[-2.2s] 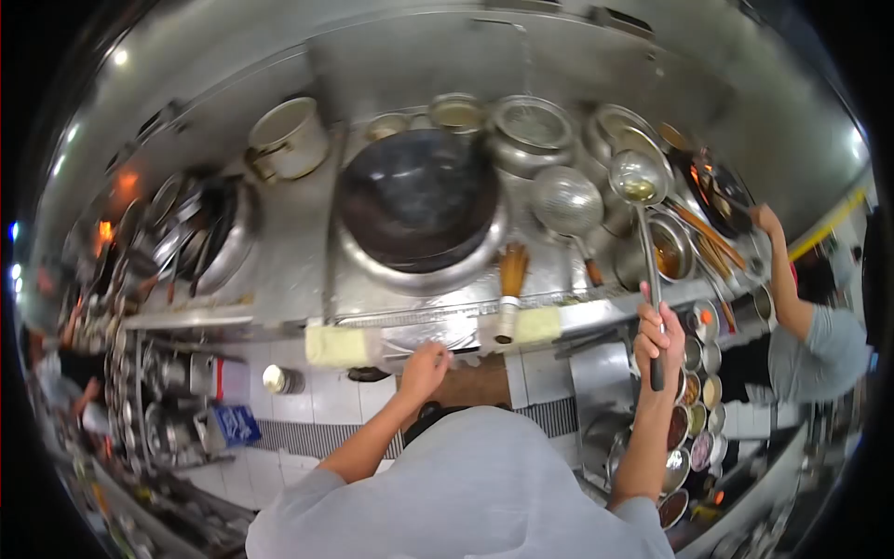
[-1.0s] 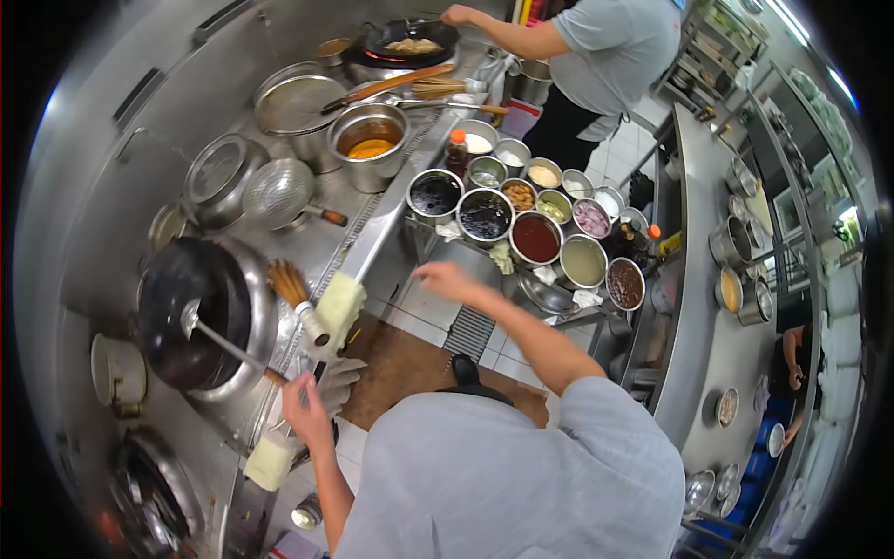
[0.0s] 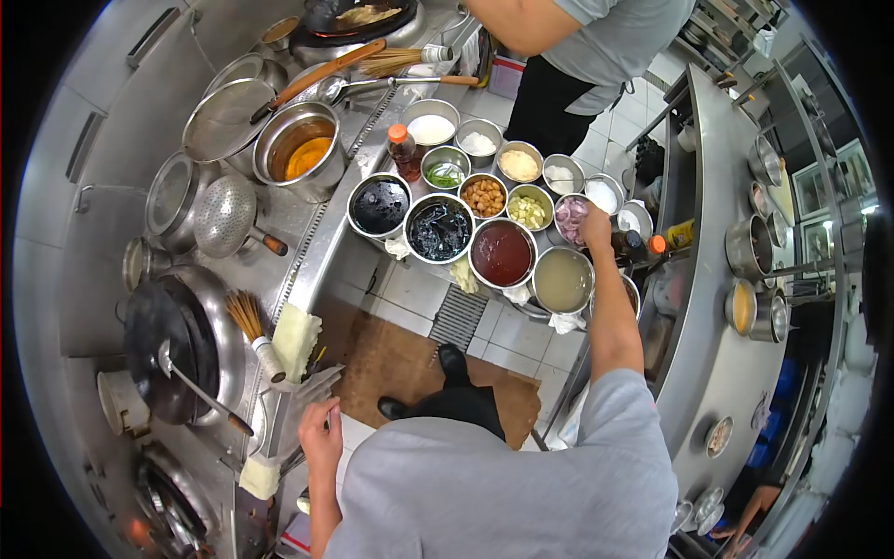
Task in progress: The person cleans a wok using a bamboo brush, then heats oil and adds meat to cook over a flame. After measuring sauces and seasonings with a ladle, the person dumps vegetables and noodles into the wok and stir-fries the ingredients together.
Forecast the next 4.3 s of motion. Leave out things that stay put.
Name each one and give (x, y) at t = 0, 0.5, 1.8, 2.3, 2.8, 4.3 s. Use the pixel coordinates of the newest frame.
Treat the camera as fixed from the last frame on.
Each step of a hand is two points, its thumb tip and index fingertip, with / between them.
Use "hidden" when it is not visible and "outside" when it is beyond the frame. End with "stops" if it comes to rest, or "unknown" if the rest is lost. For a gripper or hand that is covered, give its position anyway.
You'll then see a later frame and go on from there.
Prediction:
handful of red onion pieces: hidden hidden (569, 214) (583, 215) (330, 238) hidden
left hand: (335, 406)/(335, 400) (331, 423)/(331, 418) (356, 431)/(355, 424) (350, 434)/(349, 428) (315, 464)/(314, 455) outside
right hand: (584, 213)/(587, 203) (582, 211)/(589, 205) (561, 218)/(561, 206) (579, 207)/(578, 206) (328, 238)/(314, 217) (552, 462)/(558, 444)

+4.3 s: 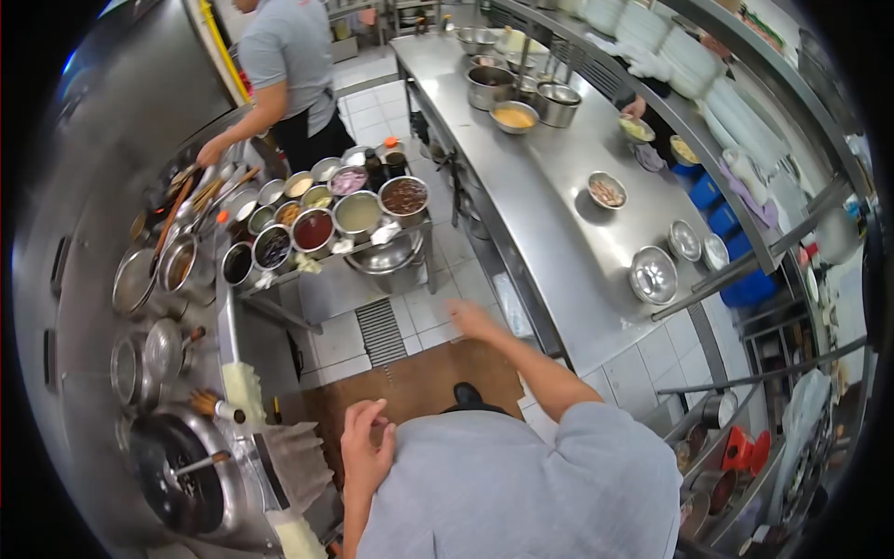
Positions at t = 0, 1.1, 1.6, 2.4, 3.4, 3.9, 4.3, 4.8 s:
small steel bowl: (606, 191) (441, 289) outside (135, 452) (689, 233) (670, 222) (677, 227) (544, 342)
sliced meat pieces: (606, 190) (453, 286) (197, 527) (181, 476) stops
left hand: (389, 425)/(383, 402) (373, 446)/(373, 431) outside/(258, 558) (269, 529)/(257, 523) (401, 383)/(403, 368) (411, 371)/(415, 357) (410, 368)/(414, 354) (298, 448)/(290, 435)
right hand: (455, 316)/(446, 302) (469, 309)/(466, 299) (200, 532)/(193, 526) (178, 429)/(176, 416) (678, 241)/(682, 245) (659, 241)/(665, 246) (661, 232)/(675, 232) (442, 390)/(437, 382)

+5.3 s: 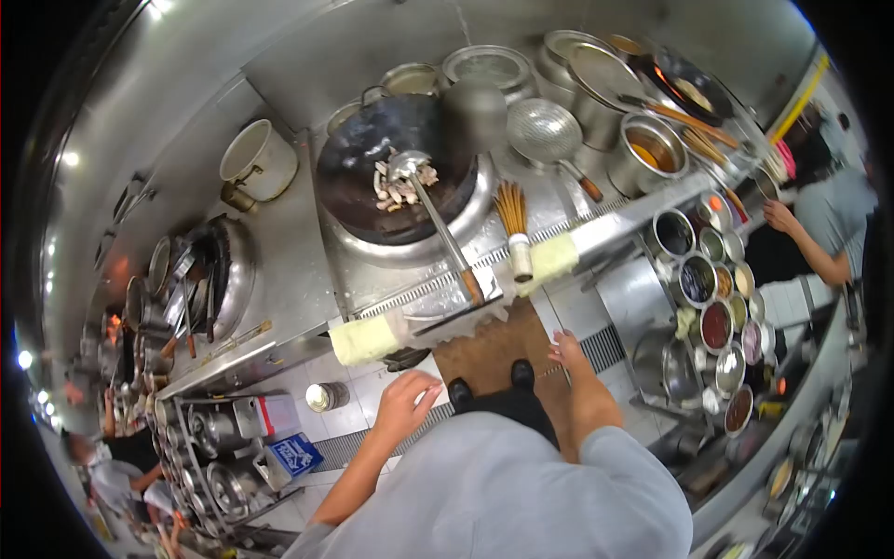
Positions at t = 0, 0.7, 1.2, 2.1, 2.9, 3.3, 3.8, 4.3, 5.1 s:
long steel ladle with wooden handle: (437, 222) (437, 222) (440, 191) (536, 184) (582, 209) stops
bottle of amber liquid with orange cap: (710, 211) (710, 211) (710, 211) (710, 211) hidden hidden (539, 140) (564, 154) (698, 308)
left hand: (440, 387)/(436, 384) (416, 364)/(415, 353) (395, 383)/(397, 374) (416, 261)/(394, 229) (471, 329)/(467, 296) (472, 383)/(469, 354) (388, 436)/(376, 419) (423, 482)/(425, 471) (436, 410)/(434, 400)
right hand: (553, 331)/(561, 329) (512, 339)/(510, 346) (448, 252)/(458, 252) (537, 252)/(554, 224) (702, 202)/(705, 191) (728, 165)/(732, 151) (560, 148)/(555, 115) (592, 174)/(594, 134) (691, 302)/(705, 283)

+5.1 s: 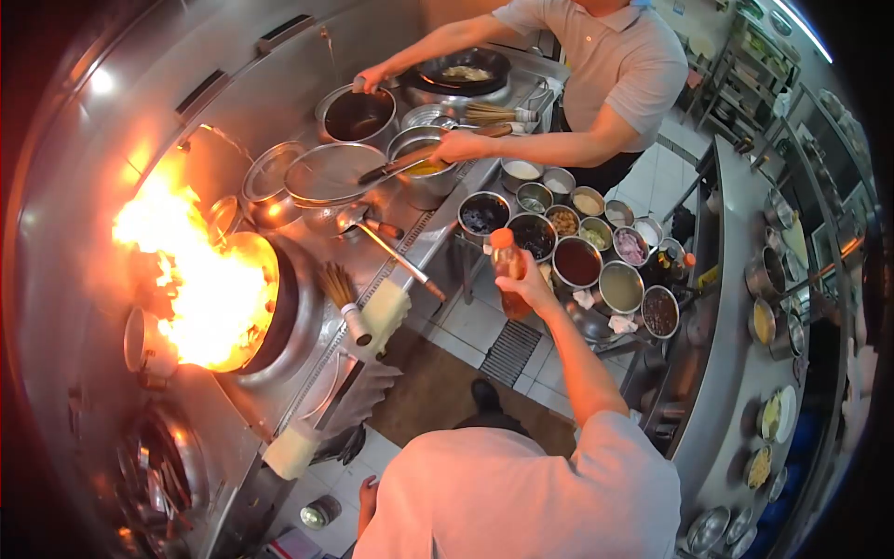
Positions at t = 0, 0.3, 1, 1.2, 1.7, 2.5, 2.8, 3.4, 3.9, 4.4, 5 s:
long steel ladle with wooden handle: (390, 250) (390, 250) (390, 250) (385, 250) (208, 278) (126, 360) (131, 363) (123, 364) (133, 353) (217, 309) (243, 314)
bottle of amber liquid with orange cap: (510, 274) (497, 211) (492, 173) stops
left hand: (379, 479)/(375, 471) (396, 478)/(389, 473) (395, 484)/(388, 479) (388, 494)/(380, 488) outside outside outside/(315, 558) (287, 557)/(285, 552) (285, 544)/(283, 538) (295, 528)/(293, 521) (241, 519)/(239, 506)
right hand: (499, 274)/(509, 246) (504, 212)/(502, 188) (446, 217)/(452, 195) (410, 279)/(414, 282) (214, 344)/(220, 340) (123, 385)/(127, 389) (131, 389)/(134, 390) (110, 377)/(111, 378) (118, 370)/(120, 377) (208, 338)/(209, 343) (241, 354)/(246, 345)

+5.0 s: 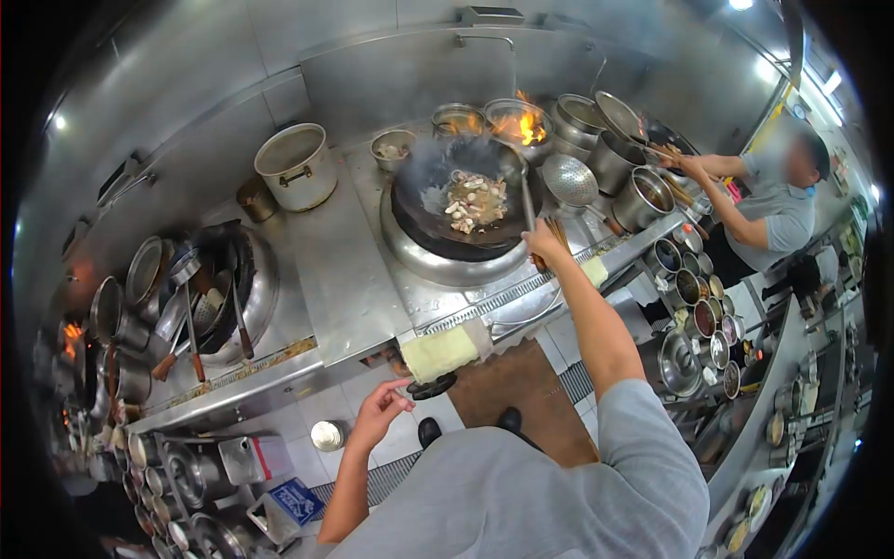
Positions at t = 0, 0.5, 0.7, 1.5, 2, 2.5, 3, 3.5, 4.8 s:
long steel ladle with wooden handle: (528, 204) (508, 202) (549, 220) (593, 200) (649, 219) (710, 289) (708, 283) (725, 276) (592, 201)
left hand: (406, 398)/(408, 381) (519, 390)/(513, 373) (539, 391)/(535, 375) (523, 249)/(520, 227) (512, 259)/(511, 237) (642, 341)/(638, 330) (641, 355)/(635, 349) (641, 355)/(636, 347) (516, 260)/(508, 238)
right hand: (522, 232)/(528, 228) (533, 225)/(524, 205) (581, 246)/(565, 220) (630, 209)/(606, 191) (648, 279)/(645, 263) (690, 308)/(691, 309) (690, 299)/(690, 300) (707, 290)/(707, 293) (585, 236)/(589, 220)

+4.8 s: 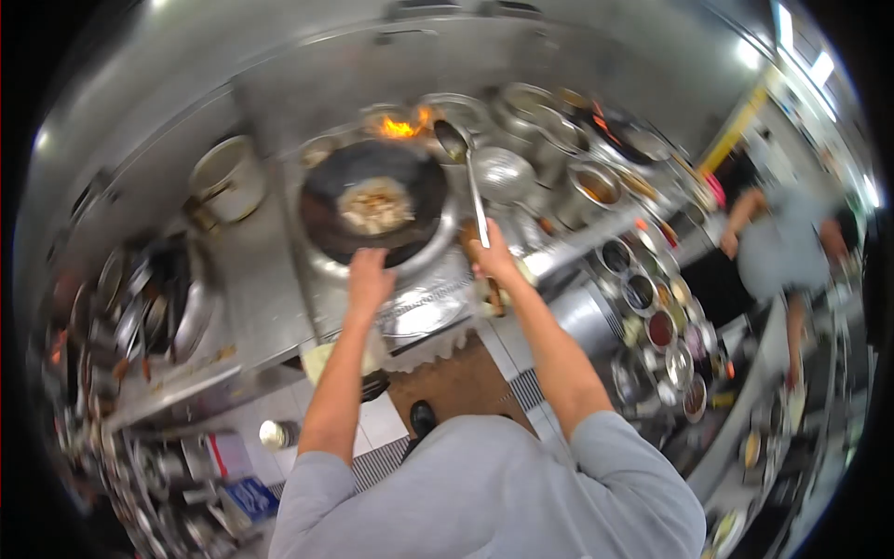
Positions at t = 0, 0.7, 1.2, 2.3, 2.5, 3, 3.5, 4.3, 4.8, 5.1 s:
long steel ladle with wooden handle: (475, 200) (674, 328) (652, 326) (657, 324) (662, 258) (402, 211) (396, 215) (441, 214) (638, 365) (684, 445)
left hand: (392, 271)/(383, 248) (479, 326)/(486, 329) (469, 313)/(475, 309) (416, 359)/(418, 356) (407, 344)/(409, 337) (377, 265)/(371, 240) (379, 269)/(368, 240) (390, 273)/(377, 244) (526, 318)/(531, 295) (674, 378)/(680, 369)
right hand: (471, 241)/(483, 222) (660, 354)/(662, 348) (640, 347)/(647, 342) (651, 335)/(649, 332) (643, 288)/(647, 278) (416, 248)/(420, 235) (414, 253)/(416, 234) (470, 265)/(474, 231) (615, 412)/(614, 410) (651, 487)/(653, 481)

